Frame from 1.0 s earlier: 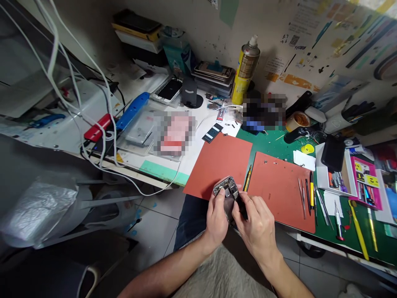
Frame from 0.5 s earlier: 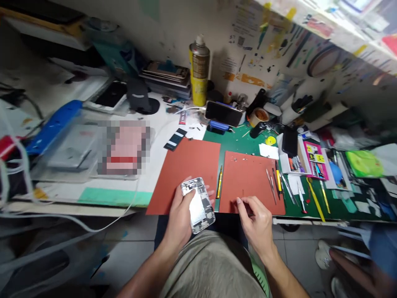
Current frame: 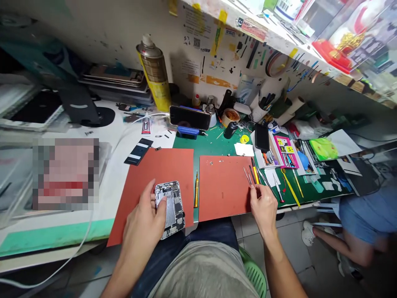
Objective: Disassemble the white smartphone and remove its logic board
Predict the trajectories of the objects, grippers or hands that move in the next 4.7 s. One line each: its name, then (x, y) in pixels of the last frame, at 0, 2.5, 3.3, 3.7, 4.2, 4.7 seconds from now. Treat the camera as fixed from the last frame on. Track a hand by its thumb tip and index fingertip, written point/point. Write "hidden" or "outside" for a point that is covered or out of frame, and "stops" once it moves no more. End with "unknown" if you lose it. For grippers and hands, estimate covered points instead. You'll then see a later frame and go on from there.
opened white smartphone chassis: (169, 209) (165, 213) (162, 215) stops
silver precision screwdriver with red cap: (277, 187) hidden (150, 186) (150, 185) (152, 184) (144, 188)
narrow phone logic board: (177, 205) (173, 209) (169, 211) stops
left hand: (163, 196)/(153, 183) (152, 208)/(157, 210) (153, 210)/(159, 210) (153, 210)/(158, 213) stops

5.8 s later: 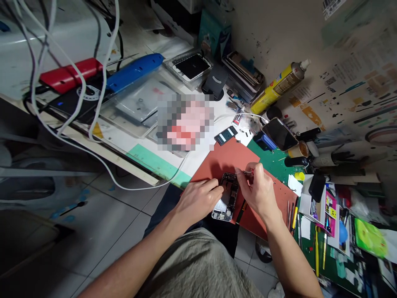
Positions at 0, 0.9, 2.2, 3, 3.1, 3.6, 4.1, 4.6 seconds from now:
silver precision screwdriver with red cap: (244, 173) (246, 173) (254, 179) (286, 225) (284, 224) stops
left hand: (218, 190)/(218, 195) (218, 190)/(218, 195) (229, 177)/(232, 176) (270, 183)/(269, 185) (274, 180)/(271, 181) (272, 176)/(266, 178) stops
right hand: (240, 174)/(244, 174) (242, 174)/(244, 172) (258, 177)/(266, 178) (292, 223)/(295, 227) (289, 223)/(292, 227) (284, 222)/(288, 225) stops

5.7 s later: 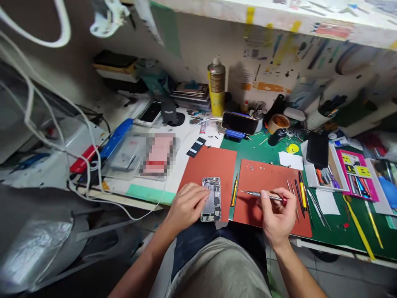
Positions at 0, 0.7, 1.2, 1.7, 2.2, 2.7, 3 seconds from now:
silver precision screwdriver with red cap: (264, 195) (210, 175) (209, 174) (208, 173) (206, 174) (201, 173) (199, 174)
narrow phone logic board: (217, 198) (211, 200) (210, 200) stops
left hand: (206, 196)/(213, 193) (200, 201)/(203, 205) (200, 200)/(203, 205) (199, 200)/(202, 205) (199, 200)/(202, 206) (200, 200)/(198, 208) (200, 200)/(198, 209)
right hand: (262, 194)/(272, 192) (207, 177)/(209, 173) (207, 177)/(209, 173) (205, 177)/(207, 173) (204, 176)/(206, 174) (200, 174)/(201, 175) (197, 175)/(199, 176)

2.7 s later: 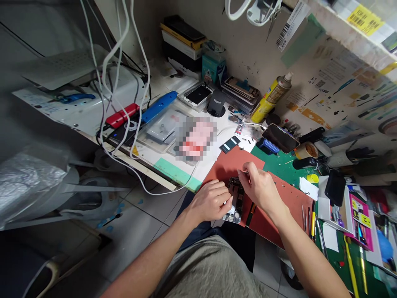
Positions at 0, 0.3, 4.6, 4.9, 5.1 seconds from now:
silver precision screwdriver with red cap: (244, 172) (242, 173) (260, 181) (257, 182) (253, 180)
right hand: (242, 172)/(242, 174) (240, 172)/(241, 175) (258, 177)/(265, 178) (254, 180)/(260, 180) (251, 180)/(256, 179)

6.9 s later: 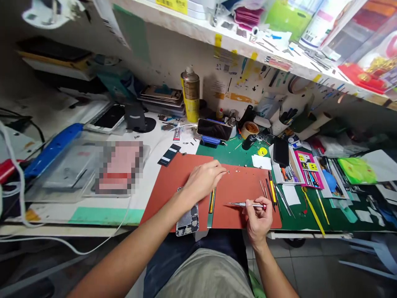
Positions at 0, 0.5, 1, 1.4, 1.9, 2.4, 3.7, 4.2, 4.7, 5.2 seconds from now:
opened white smartphone chassis: (187, 215) (187, 215) (187, 215) (187, 215) (187, 215) (187, 215) (187, 211) (188, 208) (186, 215) (199, 222)
silver precision screwdriver with red cap: (247, 205) (248, 205) (249, 205) (249, 205) (248, 205) (249, 205) (235, 200) (295, 200) hidden hidden
narrow phone logic board: hidden hidden hidden hidden hidden hidden (194, 208) (194, 207) (193, 211) (206, 217)
left hand: (222, 172)/(225, 175) (232, 169)/(231, 174) (234, 169)/(233, 171) (230, 169)/(232, 171) (231, 172)/(233, 172) (228, 172)/(232, 171) (178, 234)/(172, 242) (182, 229)/(173, 224) (175, 232)/(182, 229) (183, 247)/(191, 242)
right hand: (248, 202)/(255, 202) (250, 202)/(256, 202) (250, 201)/(256, 202) (250, 201)/(256, 202) (249, 202)/(255, 202) (250, 202)/(255, 202) (236, 207)/(241, 207) (299, 204)/(295, 202) unknown

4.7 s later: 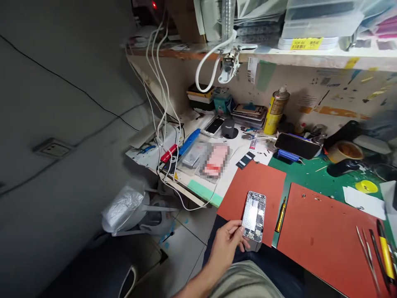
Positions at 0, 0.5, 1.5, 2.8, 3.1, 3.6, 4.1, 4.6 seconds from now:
opened white smartphone chassis: (254, 216) (268, 229) (257, 238) (257, 231) (257, 230) (256, 234) (252, 234) (253, 236)
narrow phone logic board: (261, 216) (275, 229) (267, 236) (267, 232) (269, 229) (320, 231) (331, 233) (330, 219)
left hand: (245, 225)/(247, 226) (254, 244)/(256, 244) (263, 215)/(262, 208) (270, 236)/(262, 211) (273, 234)/(263, 211) (269, 228)/(257, 206) stops

